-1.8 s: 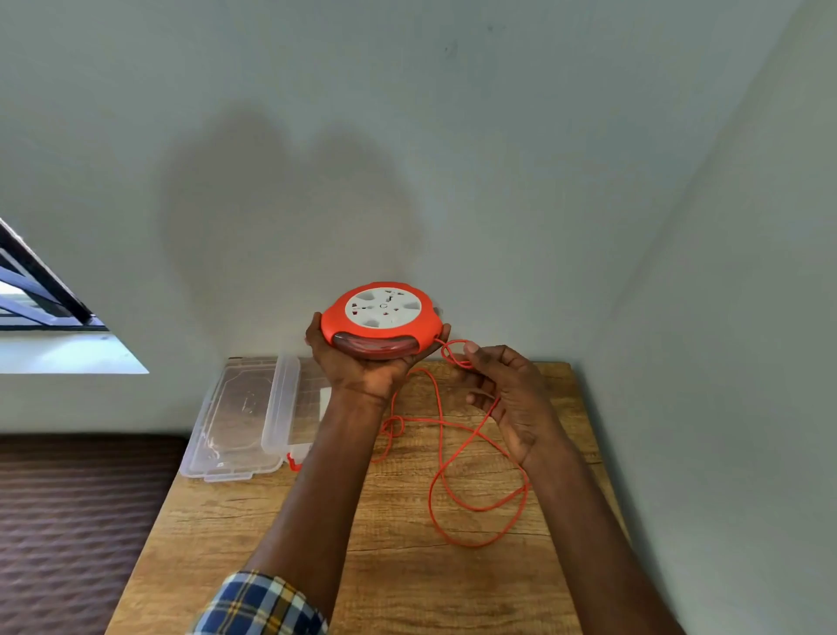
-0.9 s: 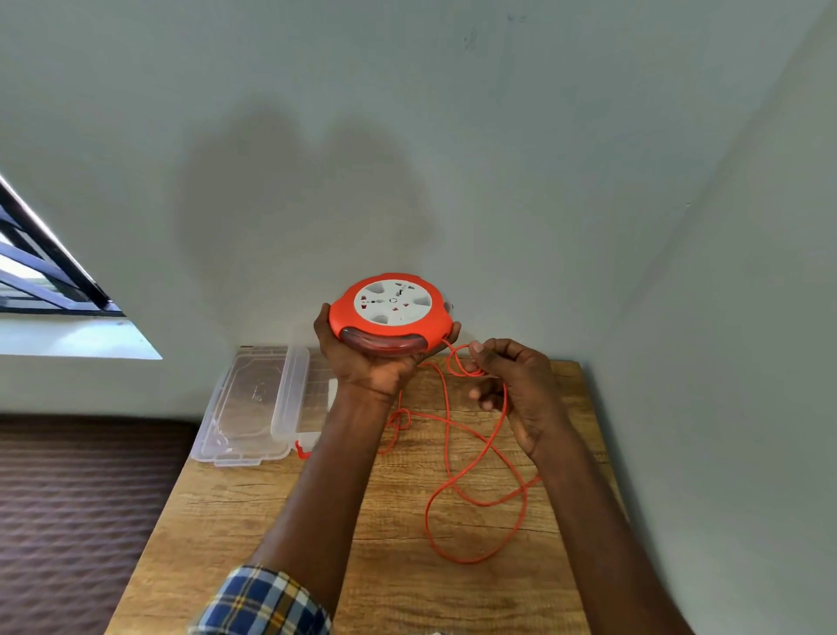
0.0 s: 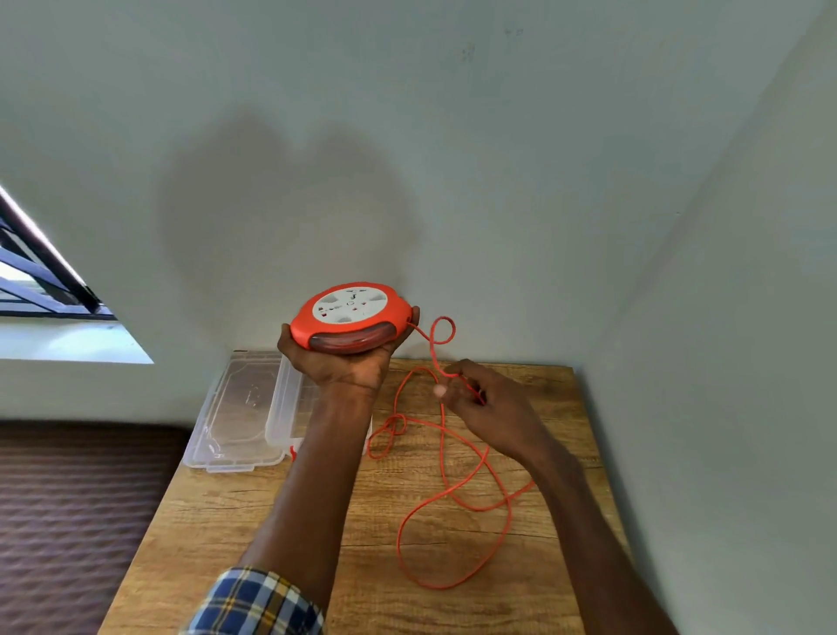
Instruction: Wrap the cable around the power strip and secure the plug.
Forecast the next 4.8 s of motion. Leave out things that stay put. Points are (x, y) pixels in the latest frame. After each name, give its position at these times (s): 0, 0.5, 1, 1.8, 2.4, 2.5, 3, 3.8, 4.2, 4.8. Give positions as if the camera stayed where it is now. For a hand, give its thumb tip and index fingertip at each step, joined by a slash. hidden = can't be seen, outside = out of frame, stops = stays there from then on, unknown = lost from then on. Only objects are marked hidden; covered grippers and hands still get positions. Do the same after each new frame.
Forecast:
orange round power strip reel with cable: (352, 316) (330, 309) (369, 283) (429, 350) (434, 350) (442, 351) (425, 344) (438, 354) (424, 348) (437, 354)
left hand: (304, 313)/(359, 285) (283, 309)/(341, 278) (324, 257)/(392, 249) (412, 281)/(457, 315) (430, 283)/(462, 316) (434, 284)/(467, 318) (404, 276)/(450, 306) (428, 284)/(462, 317) (406, 281)/(450, 314) (430, 286)/(460, 320)
right hand: (441, 385)/(441, 389) (515, 366)/(509, 390) (471, 337)/(471, 279) (451, 373)/(421, 343) (427, 355)/(457, 320) (453, 328)/(463, 333) (444, 369)/(442, 318) (447, 350)/(466, 323) (436, 378)/(430, 327) (448, 340)/(467, 333)

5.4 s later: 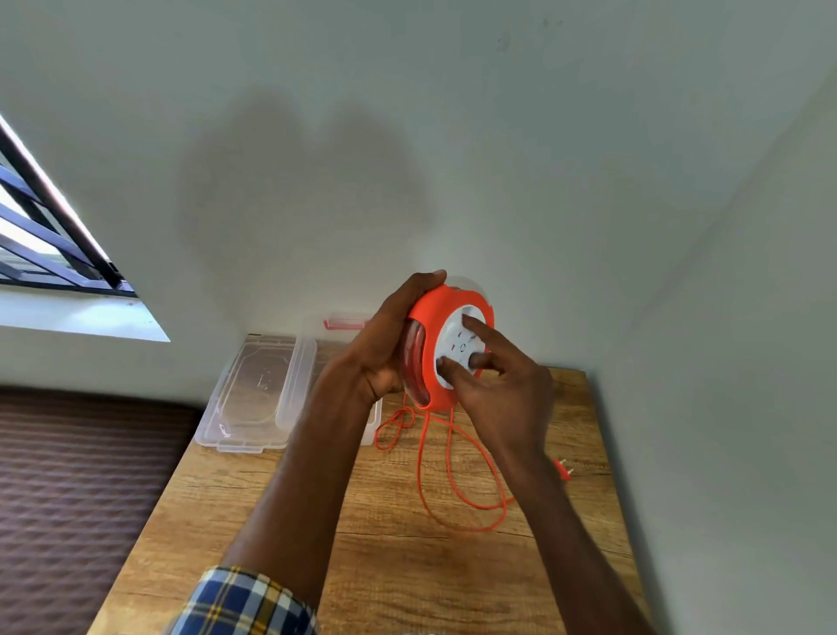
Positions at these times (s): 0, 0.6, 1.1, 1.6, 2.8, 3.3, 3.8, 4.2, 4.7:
orange round power strip reel with cable: (449, 347) (446, 341) (452, 347) (447, 341) (446, 337) (455, 346) (447, 336) (452, 346) (438, 327)
left hand: (444, 279)/(477, 316) (434, 270)/(472, 305) (450, 276)/(483, 312) (430, 269)/(474, 300) (426, 266)/(477, 297) (445, 276)/(481, 308) (429, 266)/(474, 294) (441, 277)/(475, 308) (408, 263)/(457, 285)
right hand: (441, 359)/(474, 314) (451, 367)/(457, 313) (460, 329)/(483, 317) (458, 360)/(456, 310) (467, 362)/(454, 318) (461, 369)/(462, 321) (466, 353)/(462, 311) (452, 369)/(461, 314) (498, 337)/(498, 314)

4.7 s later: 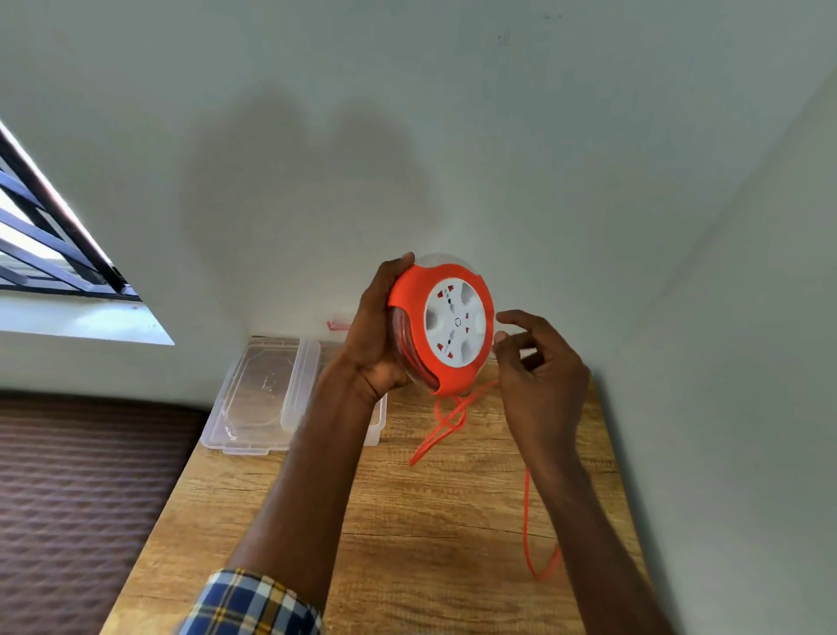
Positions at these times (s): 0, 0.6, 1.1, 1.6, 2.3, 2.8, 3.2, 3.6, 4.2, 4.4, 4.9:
orange round power strip reel with cable: (442, 327) (363, 310) (373, 312) (413, 306) (375, 312) (376, 306) (443, 333) (464, 332) (453, 327) (453, 330) (470, 338)
left hand: (411, 263)/(460, 284) (316, 303)/(377, 280) (323, 307)/(376, 284) (369, 289)/(433, 277) (332, 301)/(395, 284) (328, 284)/(393, 272) (426, 260)/(473, 298) (449, 262)/(491, 298) (431, 257)/(476, 286) (432, 259)/(475, 290) (460, 267)/(494, 304)
right hand: (502, 337)/(503, 313) (526, 343)/(509, 355) (487, 376)/(485, 341) (479, 357)/(471, 352) (534, 348)/(525, 368) (486, 364)/(487, 342) (459, 353)/(437, 320) (471, 354)/(465, 301) (475, 340)/(479, 296) (472, 356)/(465, 312) (477, 359)/(481, 314)

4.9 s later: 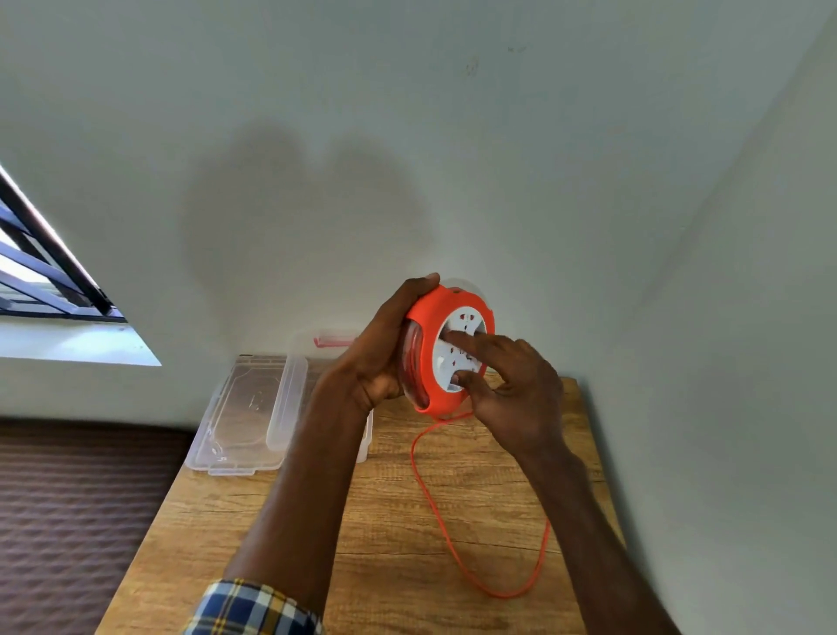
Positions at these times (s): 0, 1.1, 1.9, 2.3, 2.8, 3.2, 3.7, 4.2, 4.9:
left hand: (435, 282)/(470, 317) (440, 285)/(472, 322) (427, 285)/(463, 323) (430, 289)/(465, 330) (440, 283)/(470, 314) (425, 277)/(468, 311) (445, 279)/(479, 318) (446, 282)/(480, 319) (455, 286)/(484, 326)
right hand: (455, 371)/(457, 327) (443, 379)/(464, 328) (456, 378)/(447, 338) (459, 387)/(444, 346) (454, 342)/(472, 324) (466, 375)/(450, 338) (457, 378)/(462, 331) (466, 351)/(492, 323) (446, 363)/(481, 326)

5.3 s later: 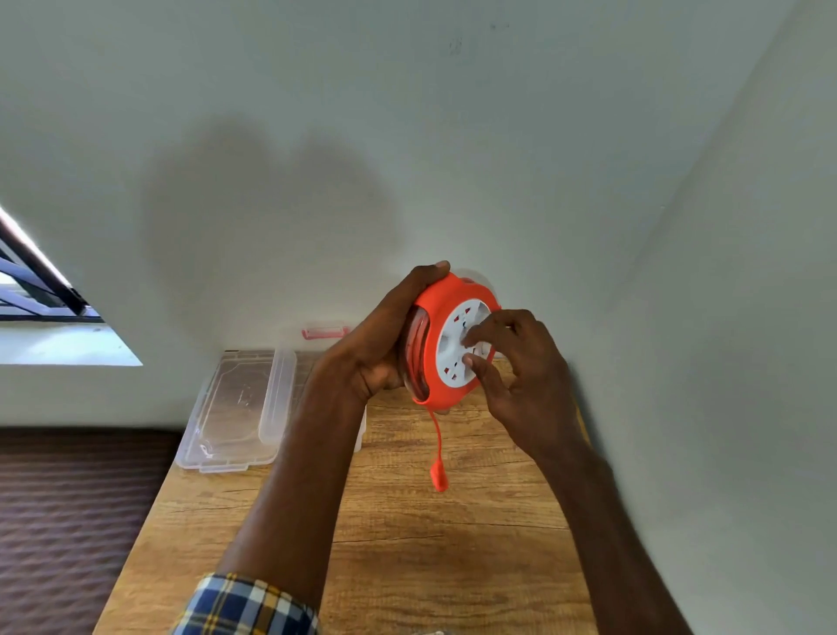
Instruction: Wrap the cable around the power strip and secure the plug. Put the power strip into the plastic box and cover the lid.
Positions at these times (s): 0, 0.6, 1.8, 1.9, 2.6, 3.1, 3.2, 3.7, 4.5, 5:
orange round power strip reel with cable: (451, 340) (449, 340) (419, 308) (413, 310) (413, 396) (368, 405) (359, 402) (317, 373) (314, 371) (302, 383)
left hand: (444, 270)/(479, 309) (448, 269)/(480, 311) (366, 294)/(421, 275) (359, 296)/(418, 278) (379, 369)/(394, 364) (320, 400)/(327, 410) (314, 400)/(318, 407) (274, 384)/(265, 365) (271, 351)/(271, 380) (287, 373)/(264, 376)
right hand: (470, 355)/(471, 332) (453, 365)/(456, 319) (511, 324)/(493, 327) (484, 338)/(486, 324) (474, 356)/(470, 357) (392, 387)/(399, 363) (373, 385)/(387, 357) (314, 350)/(341, 325) (335, 360)/(336, 348) (299, 371)/(284, 356)

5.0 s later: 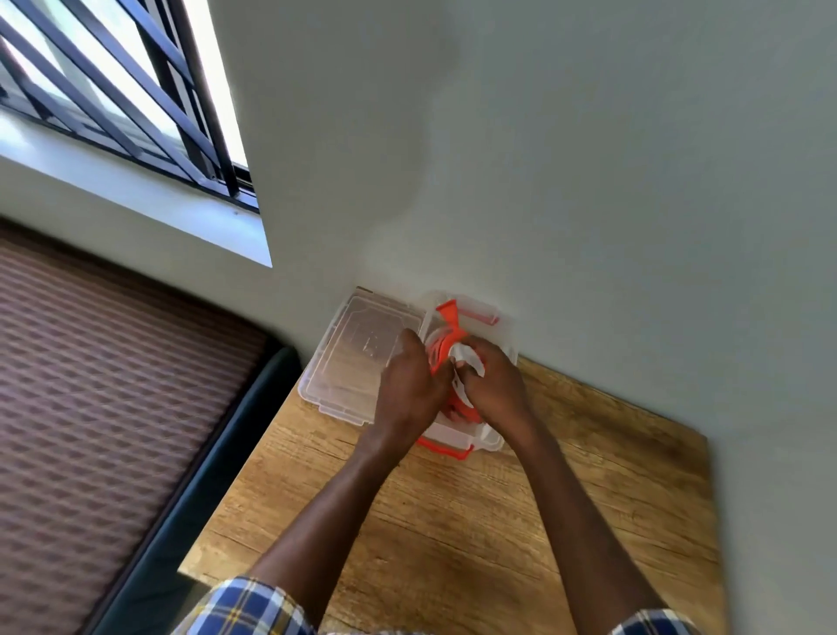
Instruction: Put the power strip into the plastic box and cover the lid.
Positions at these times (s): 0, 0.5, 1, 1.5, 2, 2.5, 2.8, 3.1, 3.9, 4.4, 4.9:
orange round power strip reel with cable: (458, 372) (457, 388) (452, 388) (462, 393) (467, 407) (489, 412) (525, 438) (534, 449) (524, 447) stops
clear plastic box with red latches: (462, 376) (463, 383) (463, 387) (470, 393) (472, 404) (506, 411) (540, 441) (552, 454) stops
clear plastic lid: (357, 356) (357, 356) (357, 356) (357, 356) (357, 356) (357, 356) (357, 356) (357, 356) (357, 356) (363, 354) (381, 359)
left hand: (449, 356)/(424, 350) (451, 363)/(435, 344) (433, 359)/(416, 344) (418, 405)/(413, 379) (436, 437)/(393, 399) (434, 421)/(426, 365) (473, 411)/(493, 369) (483, 419)/(499, 372) (391, 390)/(395, 371) (315, 389)/(295, 378) (333, 365)/(332, 363)
right hand: (460, 358)/(448, 335) (455, 412)/(456, 370) (442, 413)/(463, 369) (448, 426)/(456, 396) (506, 364)/(522, 322) (561, 382)/(564, 356) (604, 454)/(615, 441) (610, 481)/(633, 474) (565, 456)/(585, 437) (361, 389)/(374, 373) (382, 375)/(381, 374)

